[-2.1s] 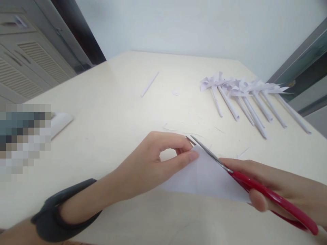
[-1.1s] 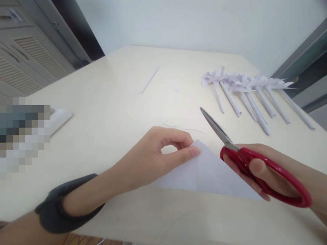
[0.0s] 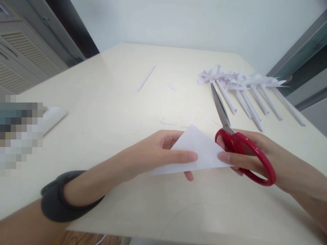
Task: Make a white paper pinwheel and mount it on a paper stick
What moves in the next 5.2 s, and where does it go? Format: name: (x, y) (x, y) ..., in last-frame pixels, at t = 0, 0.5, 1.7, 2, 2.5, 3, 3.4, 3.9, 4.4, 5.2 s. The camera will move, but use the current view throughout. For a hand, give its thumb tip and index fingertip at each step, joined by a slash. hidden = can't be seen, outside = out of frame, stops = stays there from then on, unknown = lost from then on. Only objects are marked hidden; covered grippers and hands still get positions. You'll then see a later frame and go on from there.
folded white paper triangle: (193, 149) (187, 147) (196, 141) (195, 145) (191, 147) (189, 149) (189, 149) (190, 161) (188, 169) (192, 184)
red-handled scissors: (231, 136) (232, 130) (211, 140) stops
left hand: (202, 157)/(208, 155) (202, 150)/(210, 146) (197, 156)/(214, 130) (203, 163)/(201, 114) (197, 148)/(198, 130) (200, 159)/(207, 145) (203, 173)/(211, 163) (197, 186)/(204, 182) (199, 148)/(204, 153) (204, 156)/(204, 160)
right hand: (217, 158)/(226, 158) (219, 143)/(223, 151) (209, 150)/(205, 174) (206, 152)/(212, 171) (206, 154)/(209, 174) (210, 151)/(220, 167) (211, 148)/(218, 167) (211, 158)/(220, 173) (212, 167)/(225, 179) (207, 166)/(220, 180)

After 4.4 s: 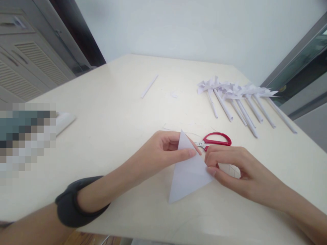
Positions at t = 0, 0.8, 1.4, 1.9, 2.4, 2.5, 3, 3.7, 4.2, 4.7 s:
folded white paper triangle: (188, 171) (192, 185) (192, 188) (193, 187) (194, 166) (194, 165) (191, 155) (193, 154) (193, 154) (189, 159)
left hand: (198, 152)/(202, 156) (202, 159)/(202, 163) (197, 150)/(206, 152) (193, 141)/(204, 147) (198, 150)/(205, 147) (198, 149)/(205, 146) (201, 161)/(209, 157) (202, 172)/(207, 172) (201, 172)/(207, 169) (207, 173)/(210, 168)
right hand: (210, 170)/(221, 181) (205, 169)/(217, 182) (206, 173)/(221, 184) (207, 174)/(221, 186) (208, 160)/(224, 176) (209, 162)/(226, 176) (212, 153)/(224, 175) (213, 156)/(223, 173) (212, 157)/(219, 174) (212, 158)/(218, 174)

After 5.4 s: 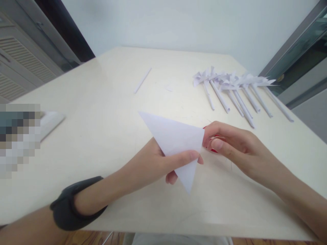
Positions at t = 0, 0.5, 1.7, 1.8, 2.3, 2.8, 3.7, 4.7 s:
folded white paper triangle: (179, 143) (190, 163) (163, 133) (162, 133) (166, 135) (170, 139) stops
red-handled scissors: (211, 141) (211, 141) (234, 136) (238, 136) (212, 151) (211, 151) (213, 148) (211, 150)
left hand: (200, 152)/(200, 163) (202, 171)/(184, 185) (177, 138)/(154, 164) (176, 137)/(153, 163) (179, 139)/(159, 169) (185, 144)/(164, 168) (185, 140)/(157, 170) (187, 142)/(160, 171)
right hand: (207, 140)/(203, 147) (208, 145)/(214, 161) (264, 150)/(227, 158) (270, 145)/(225, 156) (209, 155)/(202, 163) (206, 156)/(205, 165) (210, 156)/(212, 162) (202, 160)/(209, 162)

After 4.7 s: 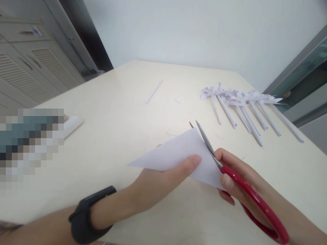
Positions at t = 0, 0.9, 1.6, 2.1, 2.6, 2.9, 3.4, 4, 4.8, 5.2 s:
folded white paper triangle: (184, 153) (186, 152) (186, 153) (186, 153) (187, 153) (186, 154) (179, 148) (180, 157) (180, 157) (179, 161)
red-handled scissors: (222, 168) (227, 163) (224, 169) (223, 169) (224, 170) (243, 156) (229, 160) (230, 165) (231, 158) (227, 159)
left hand: (199, 157)/(173, 185) (196, 155)/(170, 182) (198, 159)/(171, 184) (197, 157)/(172, 184) (200, 159)/(172, 186) (197, 157)/(170, 183) (190, 153)/(168, 180) (205, 174)/(200, 189) (202, 171)/(195, 177) (206, 171)/(203, 168)
right hand: (215, 178)/(220, 180) (229, 173)/(229, 179) (219, 174)/(220, 181) (221, 176)/(226, 181) (218, 171)/(222, 188) (242, 158)/(237, 179) (212, 182)/(226, 177) (209, 187)/(220, 177) (207, 188)/(224, 170) (205, 179)/(219, 168)

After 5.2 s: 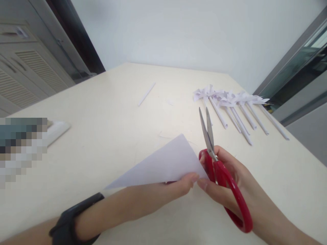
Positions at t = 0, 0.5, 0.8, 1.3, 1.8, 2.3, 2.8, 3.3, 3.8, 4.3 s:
folded white paper triangle: (169, 165) (159, 155) (154, 151) (162, 154) (163, 154) (164, 155) (163, 154) (163, 154) (165, 155) (169, 158)
red-handled scissors: (215, 161) (228, 147) (220, 161) (209, 175) (208, 176) (208, 176) (208, 176) (208, 175) (209, 176) (213, 164)
left hand: (195, 174)/(193, 171) (189, 164)/(176, 183) (180, 159)/(168, 180) (187, 167)/(163, 189) (189, 166)/(159, 191) (189, 167)/(159, 190) (190, 167)/(159, 191) (189, 167)/(160, 190) (190, 167)/(163, 190) (195, 175)/(183, 196)
right hand: (194, 183)/(207, 170) (205, 166)/(219, 165) (222, 163)/(217, 181) (206, 183)/(210, 192) (205, 185)/(210, 192) (206, 185)/(212, 192) (197, 195)/(215, 193) (201, 184)/(210, 191) (201, 181)/(211, 194) (204, 175)/(213, 187)

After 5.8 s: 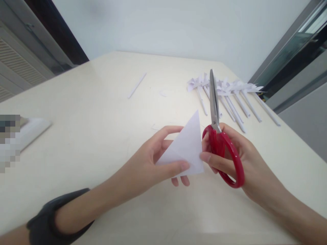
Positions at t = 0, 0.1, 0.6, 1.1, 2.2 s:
folded white paper triangle: (186, 150) (185, 153) (181, 154) (183, 173) (170, 144)
red-handled scissors: (217, 133) (216, 134) (211, 135) (212, 137) (225, 127)
left hand: (195, 168)/(191, 134) (194, 173)/(195, 154) (195, 164)/(193, 168) (195, 173)/(194, 171) (173, 142)/(163, 164)
right hand: (199, 156)/(211, 147) (198, 157)/(210, 147) (197, 160)/(207, 149) (196, 160)/(206, 150) (230, 138)/(221, 148)

